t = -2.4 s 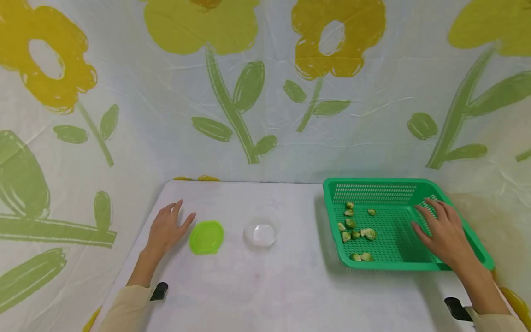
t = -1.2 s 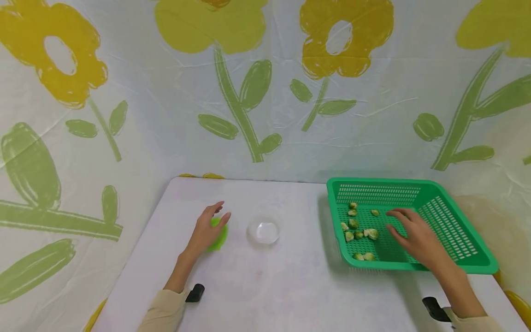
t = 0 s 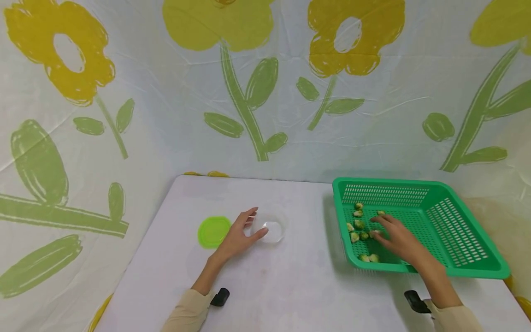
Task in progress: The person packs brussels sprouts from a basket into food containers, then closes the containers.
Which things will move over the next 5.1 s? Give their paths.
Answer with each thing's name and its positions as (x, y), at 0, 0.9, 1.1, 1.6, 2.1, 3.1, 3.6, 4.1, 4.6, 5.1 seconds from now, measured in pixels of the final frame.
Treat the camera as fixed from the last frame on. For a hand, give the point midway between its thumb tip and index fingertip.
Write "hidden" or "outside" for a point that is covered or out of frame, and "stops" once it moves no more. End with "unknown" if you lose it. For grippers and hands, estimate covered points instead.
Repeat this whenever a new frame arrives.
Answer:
pale green brussels sprout: (375, 233) (374, 236) (375, 236) (375, 237) (376, 238) (370, 223) (361, 214) (351, 208) (332, 206) (310, 209)
right hand: (373, 231) (374, 237) (374, 240) (375, 240) (377, 241) (372, 226) (366, 216) (356, 209) (336, 208) (313, 209)

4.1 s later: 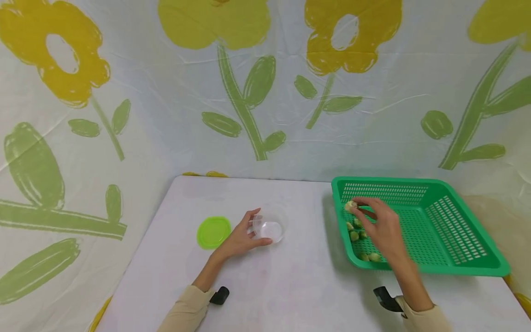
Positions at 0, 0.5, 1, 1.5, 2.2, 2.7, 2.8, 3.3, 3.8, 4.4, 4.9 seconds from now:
pale green brussels sprout: (350, 207) (330, 205) (309, 208) (288, 212) (270, 220) (265, 224) (264, 225) (262, 228) stops
right hand: (355, 208) (335, 207) (312, 208) (290, 212) (271, 220) (265, 224) (263, 225) (261, 229) (260, 228) (263, 226) (269, 226)

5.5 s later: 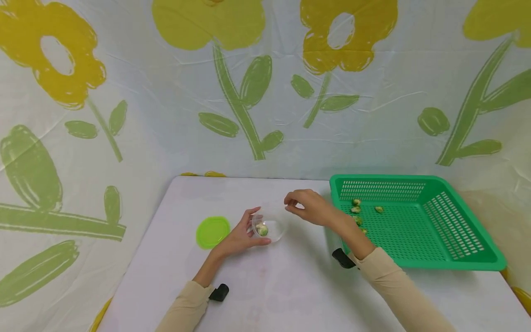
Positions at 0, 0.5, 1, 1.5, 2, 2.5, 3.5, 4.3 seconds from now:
right hand: (287, 209) (304, 198) (323, 191) (342, 190) (350, 193) (354, 198) (359, 206) (364, 207)

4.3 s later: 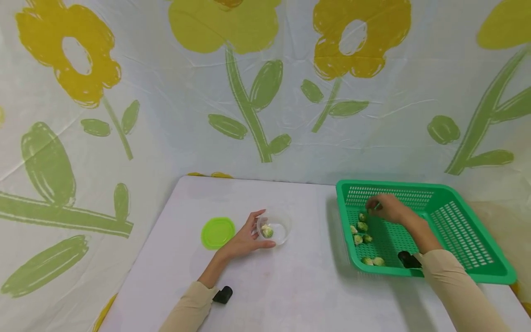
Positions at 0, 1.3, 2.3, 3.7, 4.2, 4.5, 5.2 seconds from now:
small dark green brussels sprout: (370, 205) (356, 198) (317, 204) (277, 221) (274, 223) stops
right hand: (371, 212) (356, 200) (317, 208) (276, 223) (273, 226) stops

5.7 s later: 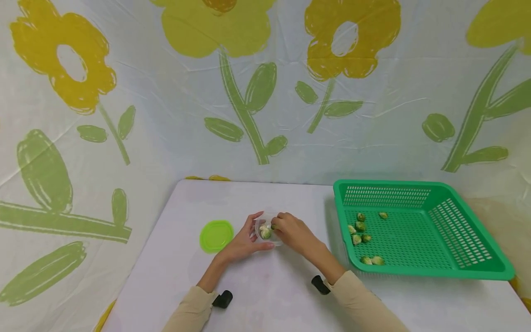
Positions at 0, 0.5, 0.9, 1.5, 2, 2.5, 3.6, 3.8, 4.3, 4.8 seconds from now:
green brussels sprout: (361, 226) (361, 226) (361, 226) (361, 226) (361, 226) (361, 226) (359, 225) (360, 225) (362, 221) (360, 212)
right hand: (276, 230) (290, 224) (309, 216) (343, 212) (357, 216) (358, 223) (359, 227) (359, 227) (360, 225) (358, 218)

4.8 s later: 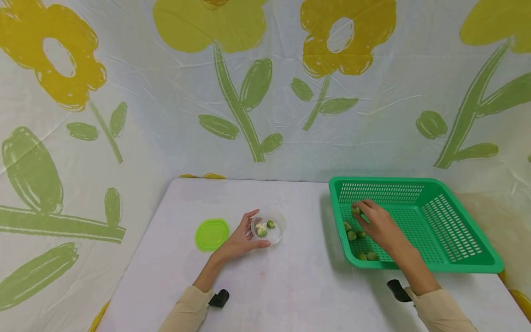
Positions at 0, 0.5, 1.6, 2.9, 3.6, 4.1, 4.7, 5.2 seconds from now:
green brussels sprout: (356, 209) (350, 204) (311, 205) (271, 223) (270, 225) (269, 227) (270, 230) (271, 232)
right hand: (354, 215) (348, 208) (310, 209) (272, 225) (269, 229) (270, 231) (269, 232) (276, 227)

